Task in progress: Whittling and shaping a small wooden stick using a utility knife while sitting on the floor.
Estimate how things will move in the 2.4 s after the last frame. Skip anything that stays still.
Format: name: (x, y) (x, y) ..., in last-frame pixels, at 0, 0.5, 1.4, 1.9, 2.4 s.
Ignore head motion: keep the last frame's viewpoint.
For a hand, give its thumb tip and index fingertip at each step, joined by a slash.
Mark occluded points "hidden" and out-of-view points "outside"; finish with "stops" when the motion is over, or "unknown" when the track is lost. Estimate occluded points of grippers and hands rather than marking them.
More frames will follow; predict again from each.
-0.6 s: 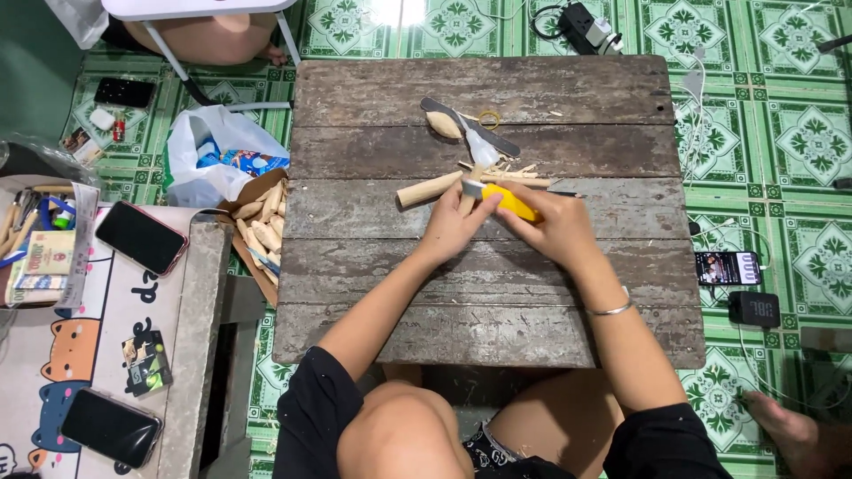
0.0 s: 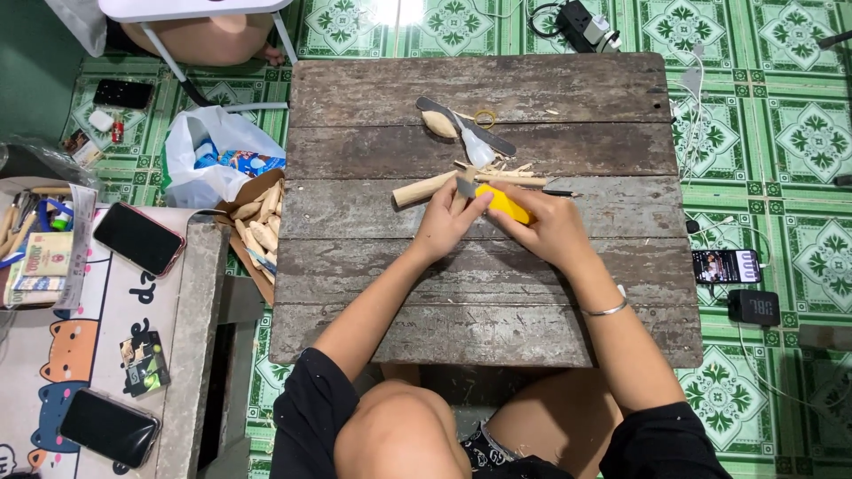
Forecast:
left hand: (495, 196)/(482, 199) (494, 206)/(485, 201) (459, 178)/(482, 167) (498, 201)/(486, 177) (490, 203)/(486, 180)
right hand: (497, 215)/(498, 188) (502, 213)/(501, 185) (507, 205)/(514, 180) (502, 212)/(507, 191) (500, 214)/(501, 188)

